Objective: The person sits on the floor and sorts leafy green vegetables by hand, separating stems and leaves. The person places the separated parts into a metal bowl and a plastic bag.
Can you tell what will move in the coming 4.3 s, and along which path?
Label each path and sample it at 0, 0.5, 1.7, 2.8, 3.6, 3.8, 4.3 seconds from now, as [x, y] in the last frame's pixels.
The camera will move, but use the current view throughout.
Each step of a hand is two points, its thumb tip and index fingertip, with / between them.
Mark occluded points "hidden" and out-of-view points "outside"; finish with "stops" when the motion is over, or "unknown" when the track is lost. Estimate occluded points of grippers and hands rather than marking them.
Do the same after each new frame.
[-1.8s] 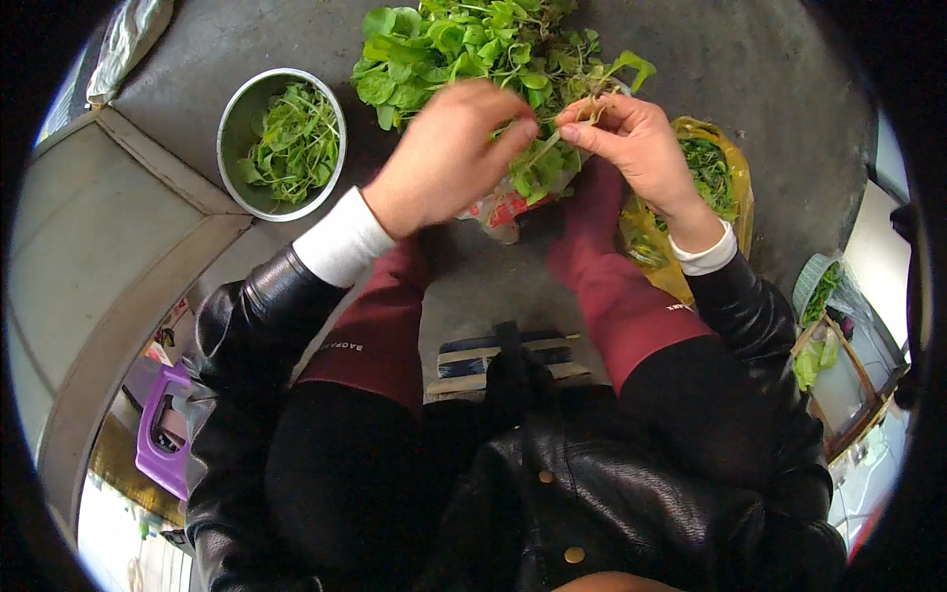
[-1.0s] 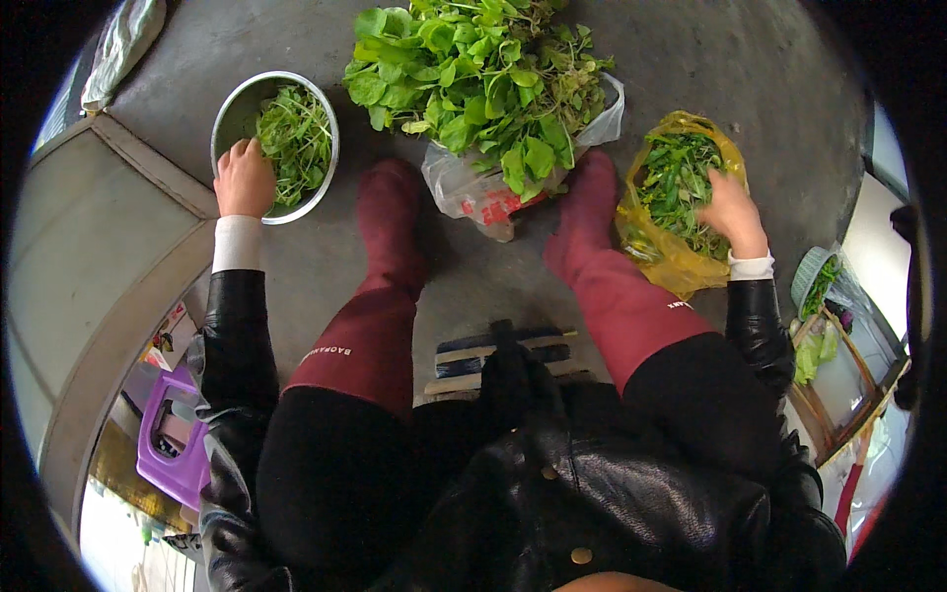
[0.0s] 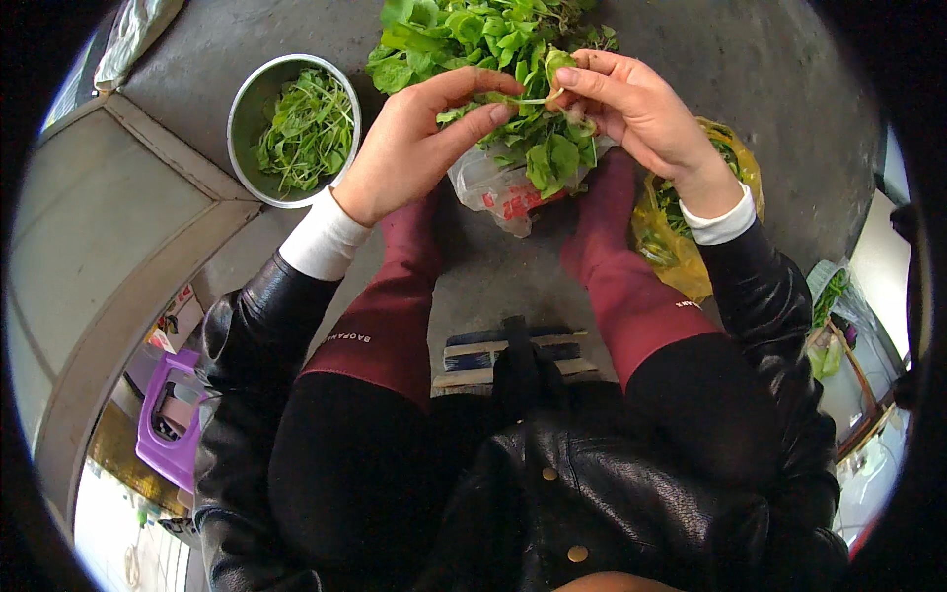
leafy green sprig: [533, 99] [523, 117] [551, 114] [748, 153] hidden hidden hidden
green leaf with stem: hidden hidden hidden hidden [510, 88] [511, 115] [341, 94]
left hand: [502, 114]/[511, 92] [510, 120]/[510, 123] [502, 135]/[507, 126] [318, 112]/[317, 105] [500, 120]/[505, 107] [507, 125]/[508, 114] [341, 104]/[349, 90]
right hand: [567, 71]/[552, 83] [537, 113]/[525, 117] [582, 84]/[580, 88] [735, 154]/[738, 154] [723, 185]/[728, 159] [676, 134]/[676, 109] [611, 128]/[612, 123]

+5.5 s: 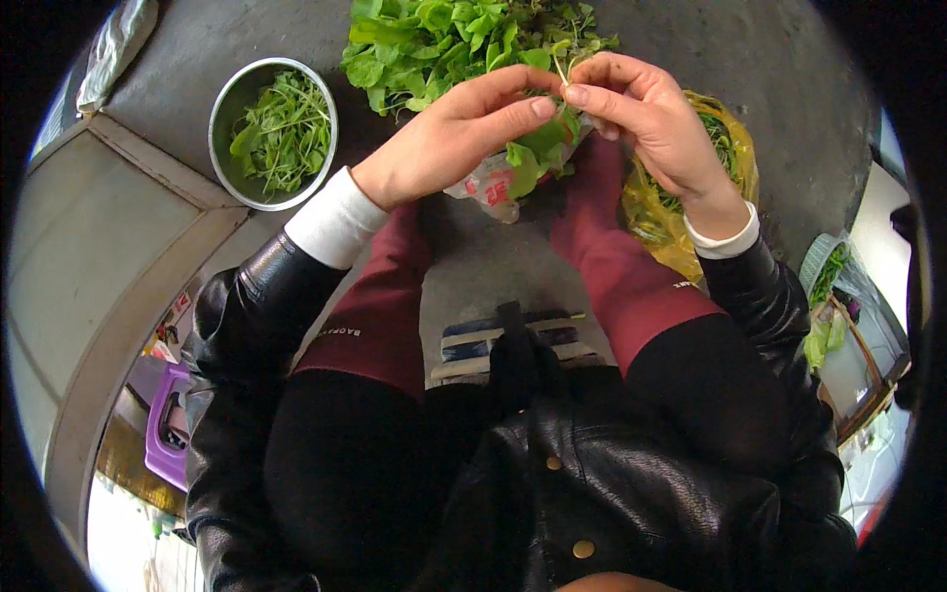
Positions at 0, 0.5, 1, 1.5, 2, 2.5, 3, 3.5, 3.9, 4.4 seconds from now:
leafy green sprig: [559, 101] [653, 45] hidden hidden hidden hidden hidden hidden hidden hidden
leafy green sprig: hidden hidden hidden [573, 75] [556, 93] [544, 117] hidden hidden hidden hidden
leafy green sprig: hidden hidden hidden hidden hidden hidden hidden [564, 149] [570, 150] [534, 139]
left hand: [547, 105]/[568, 100] [437, 92]/[453, 103] [264, 152]/[253, 113] [322, 119]/[315, 78] [523, 120]/[525, 86] [512, 126]/[506, 117] [245, 159]/[244, 136] [331, 106]/[327, 103] [371, 111]/[371, 101] [511, 116]/[520, 127]
right hand: [575, 95]/[562, 92] [649, 73]/[647, 58] [656, 140]/[662, 135] [588, 75]/[577, 72] [582, 82]/[560, 74] [550, 117]/[543, 109] [712, 173]/[714, 144] [560, 124]/[568, 129] [585, 137]/[567, 116] [543, 163]/[533, 133]

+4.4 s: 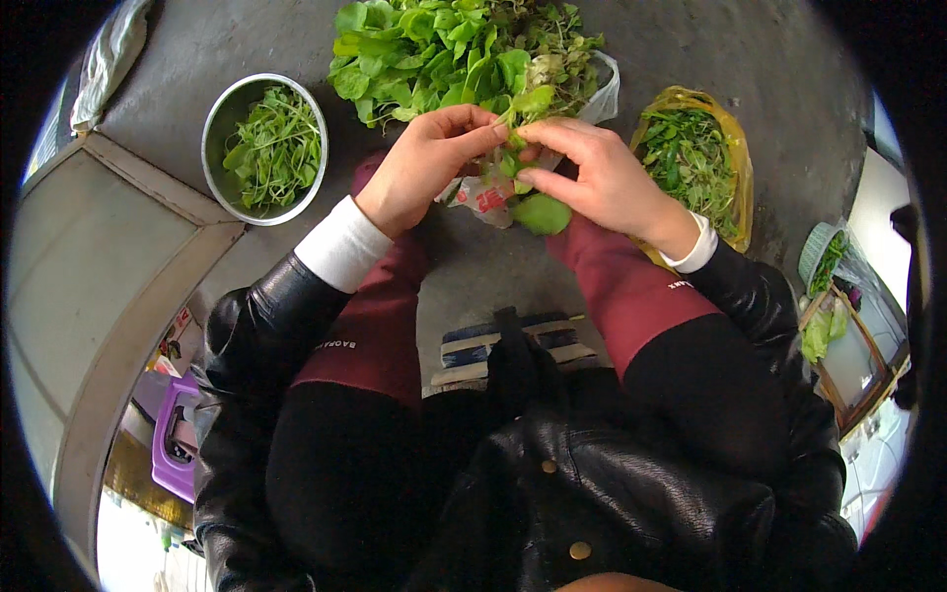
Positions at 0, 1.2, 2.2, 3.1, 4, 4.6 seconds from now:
leafy green sprig: [521, 145] [568, 60] [532, 138] [546, 124] hidden hidden
pale-stemmed green sprig: hidden [453, 110] [428, 67] [451, 85] stops
left hand: [498, 123]/[507, 133] [430, 118]/[444, 116] [388, 82]/[406, 79] [528, 133]/[522, 173] [260, 150]/[263, 129] [357, 116]/[360, 95]
right hand: [531, 169]/[520, 139] [591, 50]/[592, 1] [551, 95]/[528, 113] [549, 127]/[544, 112] [721, 212]/[733, 202] [515, 74]/[504, 50]

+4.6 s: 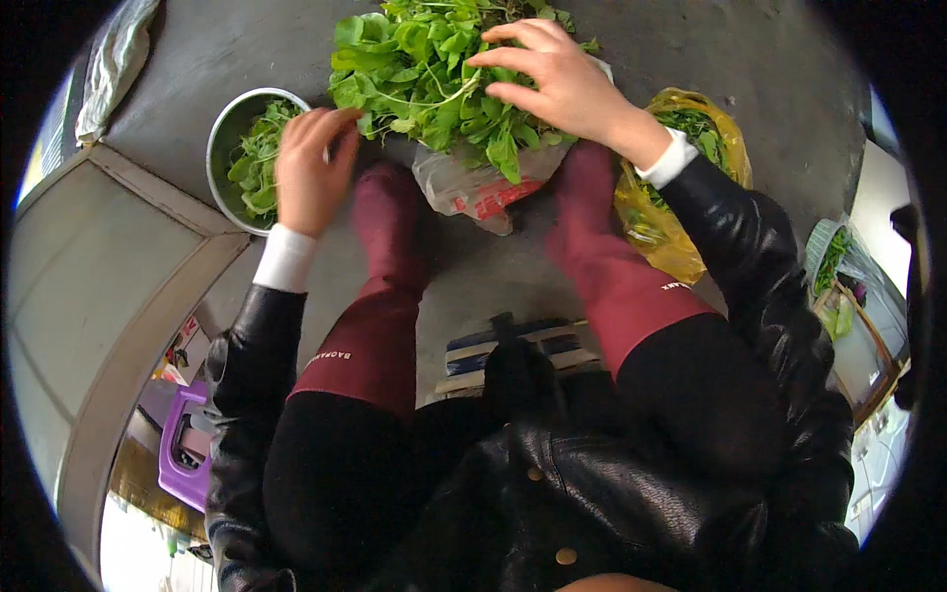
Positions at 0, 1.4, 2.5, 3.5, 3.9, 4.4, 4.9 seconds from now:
pale-stemmed green sprig: [450, 95] [254, 145] hidden hidden hidden hidden hidden
leafy green sprig: hidden hidden [568, 33] [534, 118] [497, 158] hidden hidden
left hand: [353, 131]/[356, 110] [250, 163]/[251, 142] [336, 183]/[331, 139] [436, 168]/[432, 163] [254, 142]/[244, 113] [293, 156]/[280, 122] [297, 160]/[291, 127]
right hand: [504, 84]/[493, 60] [747, 155]/[744, 144] [581, 39]/[575, 42] [524, 148]/[514, 144] [514, 177]/[510, 170] [733, 176]/[732, 171] [591, 58]/[594, 54]

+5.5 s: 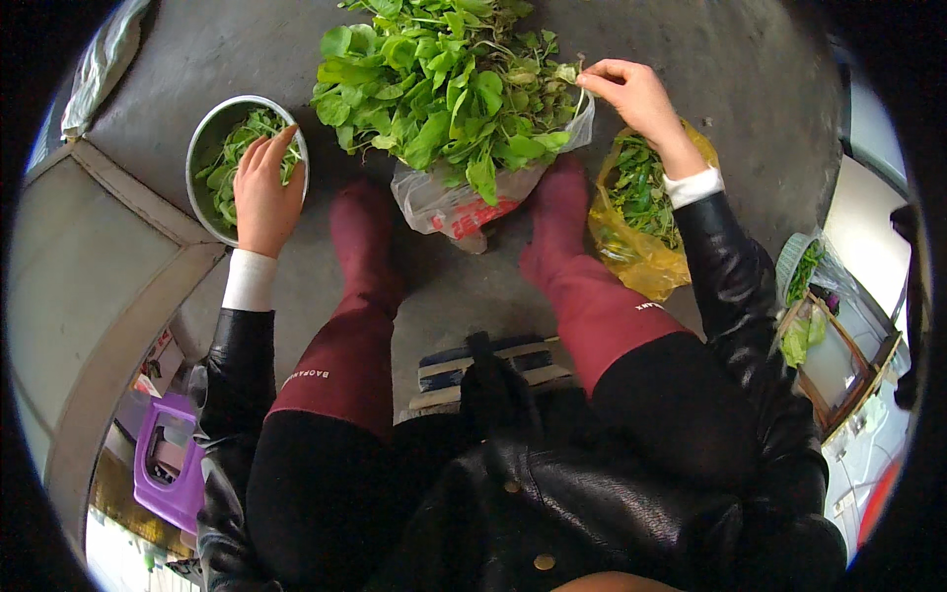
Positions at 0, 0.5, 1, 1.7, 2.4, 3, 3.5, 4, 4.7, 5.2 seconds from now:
leafy green sprig: [571, 77] [504, 154] [483, 161] hidden hidden hidden hidden hidden hidden hidden
leafy green sprig: hidden hidden hidden hidden [514, 124] [473, 178] [481, 144] [531, 133] [496, 153] [500, 172]
left hand: [296, 163]/[292, 127] [493, 154]/[501, 147] [470, 149]/[483, 163] [235, 164]/[233, 141] [314, 148]/[313, 129] [463, 176]/[477, 184] [448, 173]/[460, 170] [426, 171]/[435, 161] [473, 161]/[481, 170] [446, 179]/[454, 169]
right hand: [577, 79]/[575, 78] [515, 119]/[507, 130] [489, 132]/[483, 139] [659, 197]/[664, 180] [514, 122]/[511, 114] [506, 224]/[480, 219] [537, 135]/[532, 120] [598, 88]/[583, 78] [516, 158]/[505, 139] [510, 179]/[507, 176]

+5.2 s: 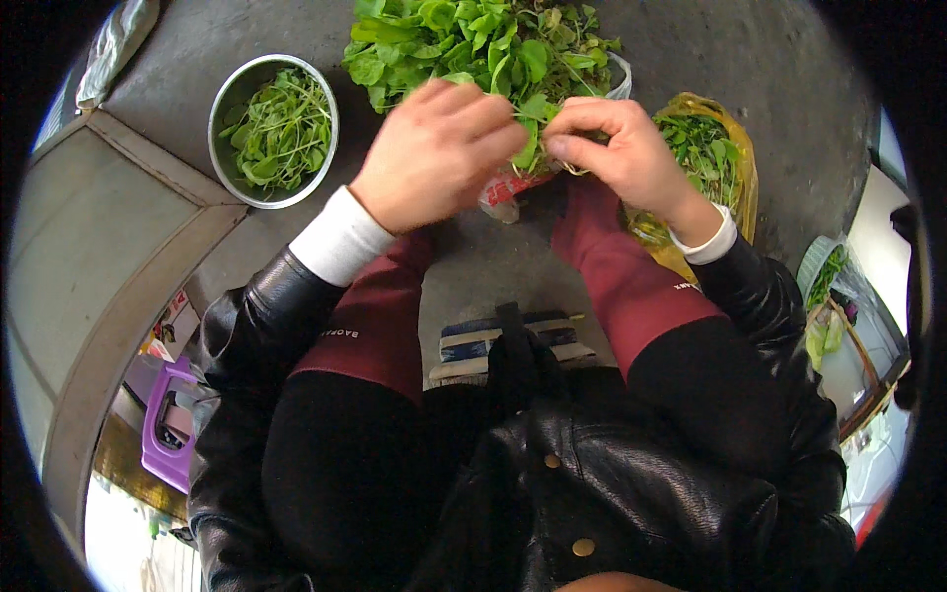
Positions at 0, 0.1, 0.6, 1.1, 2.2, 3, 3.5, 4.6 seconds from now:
leafy green sprig: [545, 136] [574, 144] [628, 145] [689, 148] [725, 200] hidden hidden hidden
small green sprig: hidden hidden hidden hidden [482, 158] [529, 173] hidden hidden
leafy green sprig: hidden [504, 109] [504, 109] [504, 109] [504, 109] [504, 109] [504, 109] [557, 108]
left hand: [489, 139]/[497, 129] [425, 98]/[431, 91] [268, 121]/[271, 110] [296, 109]/[282, 66] [495, 148]/[498, 175] [502, 167]/[494, 193] [258, 145]/[244, 108] [551, 121]/[543, 114]
right hand: [555, 144]/[551, 141] [590, 126]/[580, 129] [672, 91]/[655, 97] [735, 104]/[723, 108] [733, 201]/[737, 190] [569, 171]/[559, 159] [672, 189]/[679, 171] [577, 111]/[569, 105]

